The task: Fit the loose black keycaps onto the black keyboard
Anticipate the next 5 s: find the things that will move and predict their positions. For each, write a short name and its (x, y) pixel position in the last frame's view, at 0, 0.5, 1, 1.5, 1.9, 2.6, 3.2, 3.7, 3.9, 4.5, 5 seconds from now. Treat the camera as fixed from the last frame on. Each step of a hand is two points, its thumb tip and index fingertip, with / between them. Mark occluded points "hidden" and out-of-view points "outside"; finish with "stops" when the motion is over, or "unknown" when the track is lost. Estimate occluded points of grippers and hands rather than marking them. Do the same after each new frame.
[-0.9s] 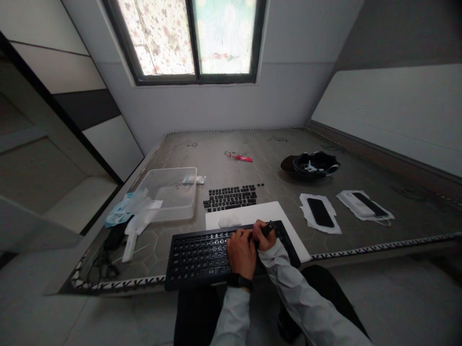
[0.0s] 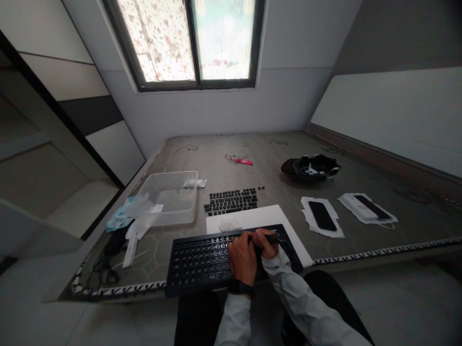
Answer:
black-handled prying tool: (271, 239) (290, 223) (272, 235) (269, 234) (269, 230) (272, 190) (267, 186) stops
black keycap: hidden hidden hidden (254, 236) (255, 234) (265, 197) (261, 192) stops
right hand: (257, 231)/(261, 246) (277, 214)/(277, 231) (259, 237)/(256, 233) (256, 239)/(255, 234) (257, 236)/(259, 234) (268, 198)/(268, 197) (263, 193)/(264, 192) stops

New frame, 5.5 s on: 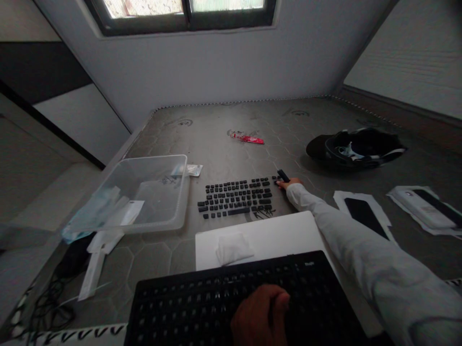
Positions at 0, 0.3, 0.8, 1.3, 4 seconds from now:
black-handled prying tool: (283, 176) (284, 175) (307, 173) (374, 266) (354, 328)
left hand: (279, 295)/(282, 301) (279, 296)/(283, 300) (279, 296)/(286, 303) (285, 303)/(289, 286) (283, 303)/(290, 300)
right hand: (277, 184)/(281, 186) (278, 183)/(283, 186) (295, 173)/(296, 180) (342, 259)/(340, 276) (312, 307)/(313, 332)

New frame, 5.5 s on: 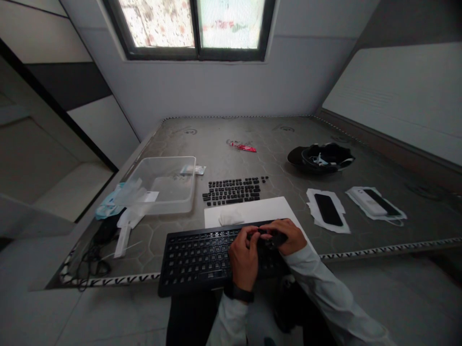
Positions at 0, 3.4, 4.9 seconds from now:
black-handled prying tool: (278, 238) hidden (291, 222)
black keycap: (261, 232) (269, 183) (269, 183)
left hand: (256, 234)/(258, 231) (259, 237)/(263, 234) (264, 243)/(268, 239)

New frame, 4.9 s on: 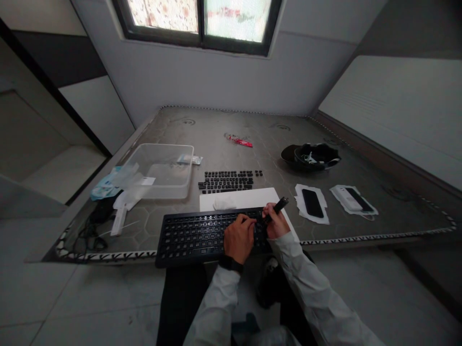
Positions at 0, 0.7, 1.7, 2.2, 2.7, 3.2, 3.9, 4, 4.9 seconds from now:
black-handled prying tool: (278, 207) (278, 204) (275, 216) (273, 222) (280, 223) (287, 208) (293, 211) (288, 214) (271, 222)

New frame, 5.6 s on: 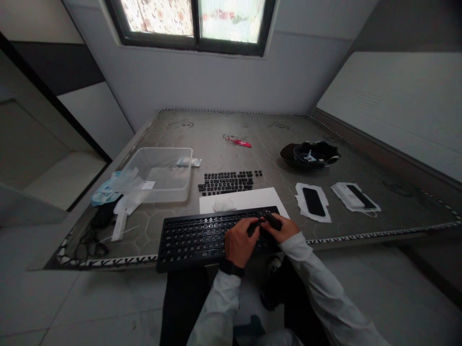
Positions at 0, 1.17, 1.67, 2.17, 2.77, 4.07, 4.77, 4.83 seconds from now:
black-handled prying tool: (273, 221) (277, 179) (269, 172) (269, 173) (271, 170) (289, 214) (277, 209) (277, 209)
black keycap: (259, 223) (266, 185) (263, 177) stops
left hand: (257, 228)/(259, 220) (252, 225)/(257, 222) (252, 224)/(257, 224) (252, 223)/(256, 224) (252, 224)/(257, 224) (256, 227)/(257, 231) stops
right hand: (262, 223)/(262, 219) (267, 187)/(270, 187) (264, 179)/(266, 180) (264, 178)/(265, 181) (267, 174)/(269, 178) (277, 210)/(276, 219) (266, 207)/(267, 215) (265, 207)/(267, 216)

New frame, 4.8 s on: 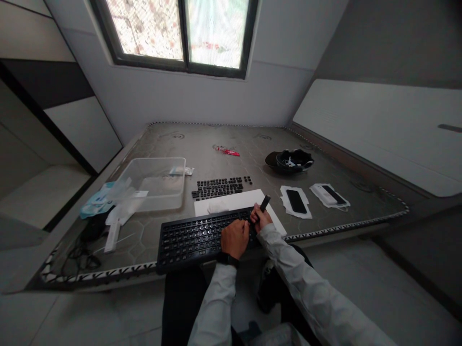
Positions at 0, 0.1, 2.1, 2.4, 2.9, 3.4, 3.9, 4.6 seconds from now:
black-handled prying tool: (263, 205) (263, 205) (263, 226) (263, 227) (260, 225) (258, 223) (255, 221) (260, 217)
left hand: (247, 223)/(247, 228) (247, 223)/(247, 228) (248, 228)/(252, 228) (247, 228)/(250, 230) (247, 226)/(250, 228) (244, 221)/(248, 221) (241, 218)/(244, 218) (242, 219)/(246, 216)
right hand: (255, 204)/(257, 212) (254, 204)/(256, 212) (248, 224)/(250, 227) (246, 225)/(250, 230) unknown

